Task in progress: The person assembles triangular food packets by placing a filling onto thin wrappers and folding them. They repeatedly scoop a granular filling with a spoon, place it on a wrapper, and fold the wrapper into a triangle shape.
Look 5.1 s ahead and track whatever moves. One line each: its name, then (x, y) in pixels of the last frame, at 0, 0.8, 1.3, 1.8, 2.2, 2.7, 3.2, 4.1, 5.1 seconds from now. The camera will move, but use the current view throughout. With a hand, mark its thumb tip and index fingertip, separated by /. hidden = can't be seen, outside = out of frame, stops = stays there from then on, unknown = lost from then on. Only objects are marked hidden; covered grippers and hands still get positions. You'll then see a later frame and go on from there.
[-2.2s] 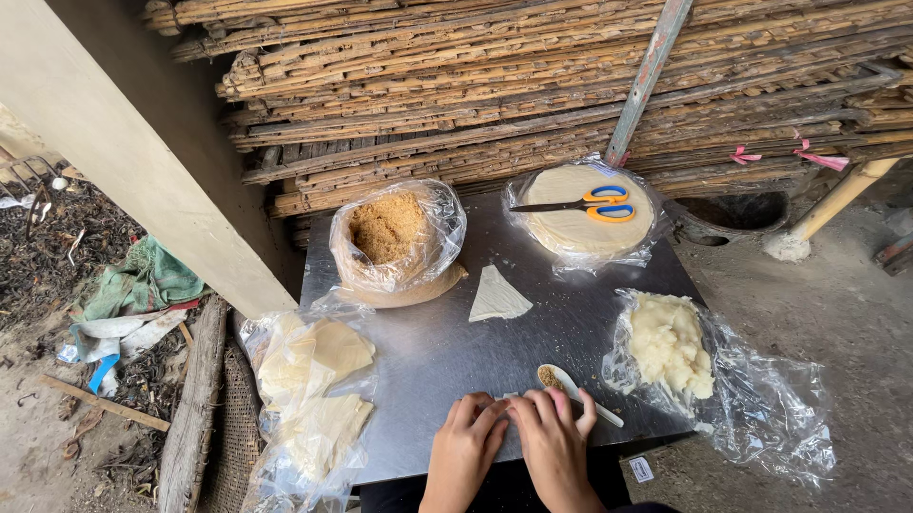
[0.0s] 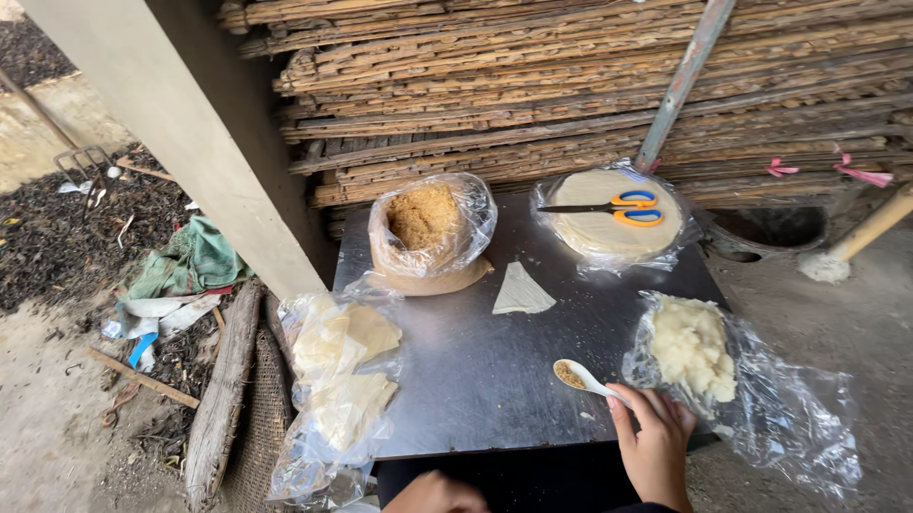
white soup spoon: (585, 379) (619, 407) (603, 407) (561, 408) (556, 408) (553, 411) (591, 372) (600, 365) (600, 365)
thin triangular wrapper: (521, 292) (533, 278) (530, 406) (533, 414) (532, 411) (530, 409) (533, 412) (528, 402) (526, 393)
right hand: (611, 401)/(613, 387) (645, 423)/(639, 412) (626, 429)/(622, 417) (579, 431)/(577, 415) (577, 436)/(572, 415) (575, 441)/(568, 428) (599, 411)/(612, 394) (539, 446)/(539, 423) (535, 418)/(533, 411)

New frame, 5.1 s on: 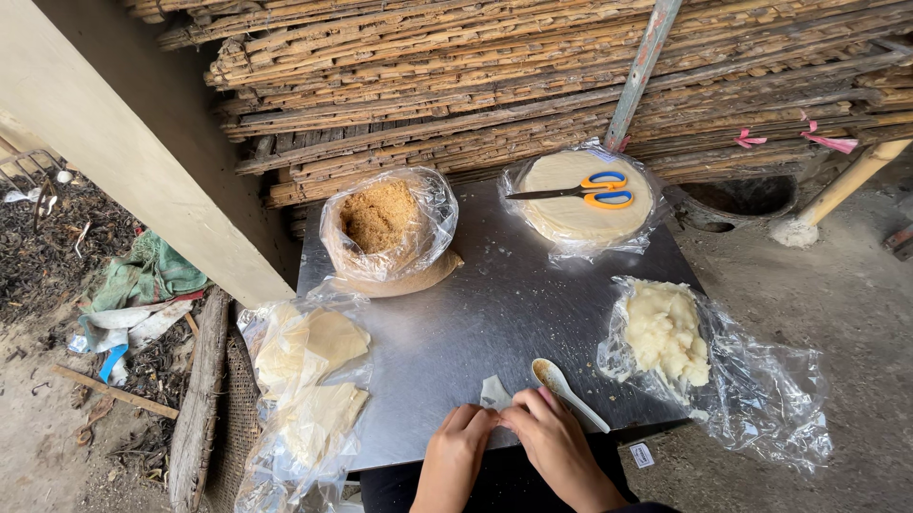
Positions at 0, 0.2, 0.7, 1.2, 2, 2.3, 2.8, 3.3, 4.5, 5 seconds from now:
thin triangular wrapper: (495, 399) (493, 394) (491, 393) (488, 391) (489, 386) (487, 384) (486, 389) (494, 377) outside hidden
left hand: (489, 427)/(492, 418) (488, 423)/(491, 415) (488, 420)/(488, 406) (488, 415)/(485, 401) (486, 408)/(484, 393) (485, 404)/(483, 389) (482, 398)/(482, 385) (487, 396)/(484, 364) outside outside
right hand: (506, 423)/(504, 417) (503, 426)/(501, 406) (501, 422)/(498, 406) (505, 415)/(495, 399) (500, 405)/(493, 386) (498, 400)/(490, 382) (496, 398)/(493, 378) (509, 390)/(503, 360) (621, 404)/(623, 392) (625, 390)/(623, 384)

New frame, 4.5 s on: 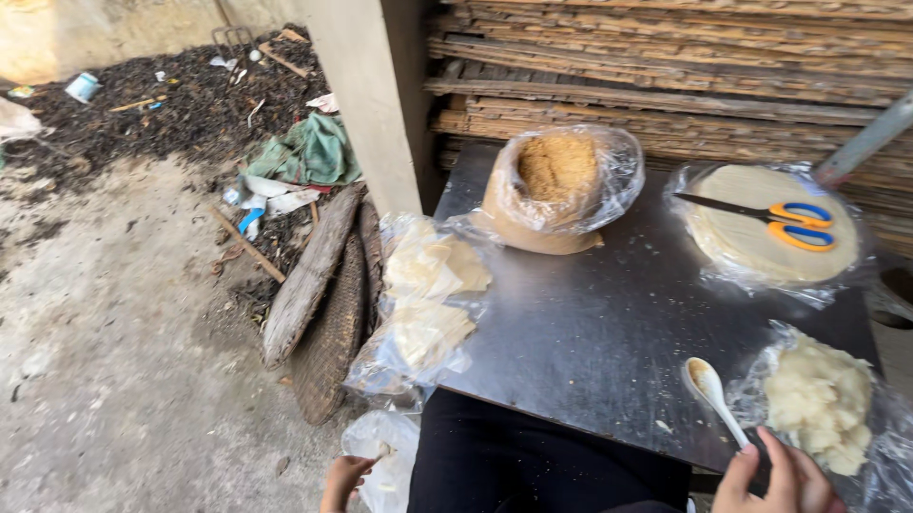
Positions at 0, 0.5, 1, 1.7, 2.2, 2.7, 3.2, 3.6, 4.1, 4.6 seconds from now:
plastic bag of finished rolls: (385, 456) (385, 456) (395, 440) (405, 443) (392, 423) (396, 445) (402, 446) (385, 439) (392, 430) (395, 450)
left hand: (385, 449)/(382, 457) (411, 438)/(411, 432) (439, 411)/(430, 393) (406, 466)/(400, 475) (401, 461)/(398, 450) (405, 482)/(391, 472) (449, 423)/(431, 398) (416, 414)/(419, 401) (419, 411)/(418, 400) (400, 414)/(402, 401)
right hand: (749, 456)/(757, 445) (750, 443)/(750, 437) (612, 431)/(612, 426) (655, 424)/(656, 417) (576, 409)/(574, 400) (586, 406)/(583, 397) (601, 407)/(598, 400) (606, 405)/(601, 396) (605, 405)/(603, 398) (607, 418)/(602, 409)

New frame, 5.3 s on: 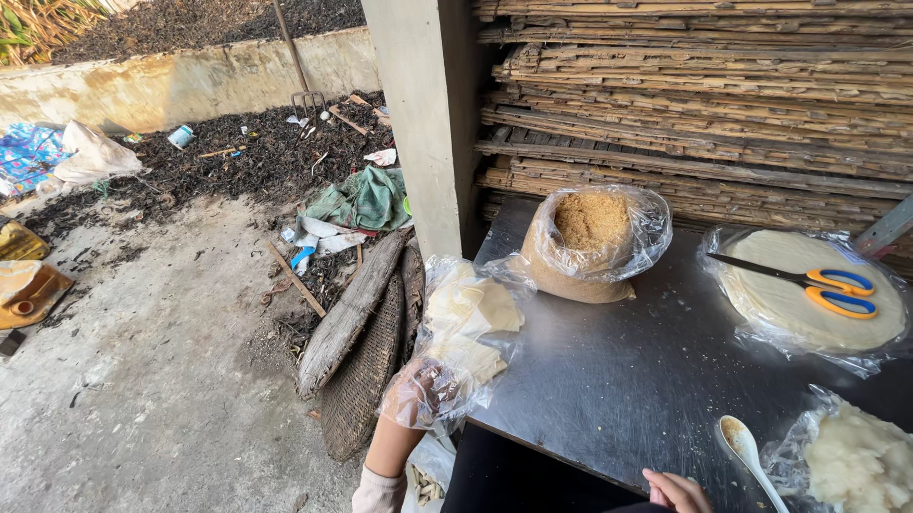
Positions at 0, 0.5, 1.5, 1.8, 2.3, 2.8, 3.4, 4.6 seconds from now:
clear plastic bag of cut wrappers: (459, 336) (462, 332) (471, 333) (463, 324) (464, 316) (467, 336) (466, 344) (466, 344)
stack of triangular wrappers: (464, 363) (459, 364) (576, 483) (583, 485) (589, 489) (577, 456) (561, 433) (563, 431)
left hand: (436, 394)/(436, 371) (436, 384)/(434, 363) (514, 424)/(502, 374) (455, 379)/(429, 346) (430, 363)/(426, 357) (451, 402)/(435, 388) (529, 445)/(541, 412) (565, 473)/(565, 441)
right hand: (650, 484)/(649, 467) (652, 488)/(650, 478) (595, 498)/(602, 480) (601, 499)/(605, 480) (609, 502)/(611, 481) (604, 485)/(610, 470) (606, 463)/(589, 444) (679, 458)/(682, 453)

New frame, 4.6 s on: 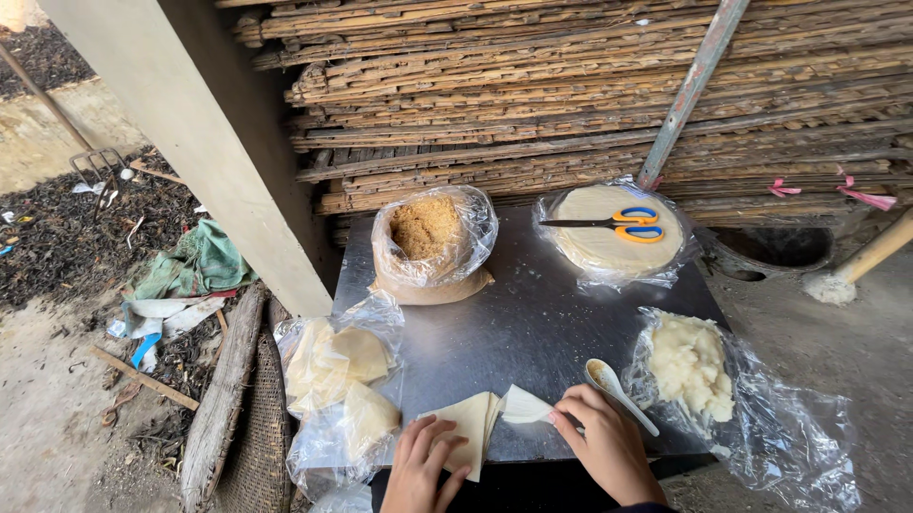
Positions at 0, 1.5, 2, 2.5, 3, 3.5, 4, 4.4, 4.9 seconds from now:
thin triangular wrapper: (522, 406) (536, 289) (529, 294) stops
thin triangular wrapper: hidden hidden hidden hidden (455, 433) (453, 408) (505, 310) (516, 320) (521, 321)
left hand: (471, 469)/(463, 440) (504, 302)/(509, 302) (481, 355)/(487, 346) (440, 459)/(444, 443) (447, 428)/(449, 422) (458, 416)/(447, 388) (452, 473)/(455, 439) (450, 463)/(447, 450) (459, 427)/(454, 423)
right hand: (554, 414)/(557, 407) (555, 303)/(551, 304) (554, 346)/(541, 327) (462, 469)/(458, 452) (469, 424)/(466, 417) (470, 405)/(473, 397) (517, 310)/(519, 309) (531, 333)/(534, 328) (493, 414)/(490, 390)

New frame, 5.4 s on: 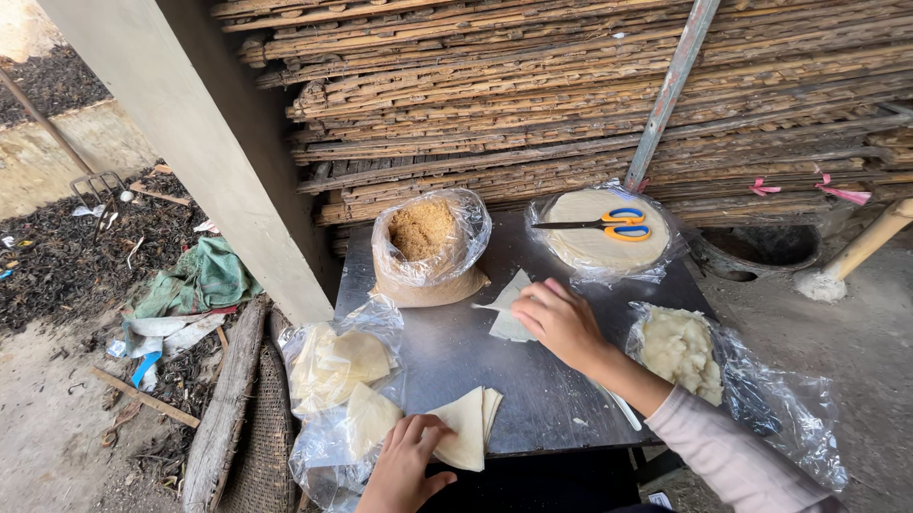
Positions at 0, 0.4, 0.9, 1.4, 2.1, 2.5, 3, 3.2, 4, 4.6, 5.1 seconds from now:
thin triangular wrapper: (499, 305) (517, 339) stops
thin triangular wrapper: hidden hidden hidden hidden (457, 440) (457, 437) (460, 425) (475, 406) (526, 344) (533, 365) (536, 369)
left hand: (448, 470)/(451, 425) (444, 463)/(446, 445) (448, 455)/(445, 441) (442, 458)/(443, 444) (448, 452)/(444, 443) (446, 447)/(444, 439) (450, 437)/(446, 423) (454, 439)/(442, 399) (456, 467)/(450, 442) (451, 460)/(447, 444) (450, 454)/(446, 448)
right hand: (518, 322)/(520, 318) (535, 357)/(533, 350) (507, 434)/(498, 407) (469, 471)/(468, 454) (465, 451)/(467, 446) (466, 446)/(466, 443) (467, 435)/(471, 434) (493, 400)/(496, 400) (538, 361)/(534, 350) (560, 390)/(552, 377) (481, 458)/(479, 441)

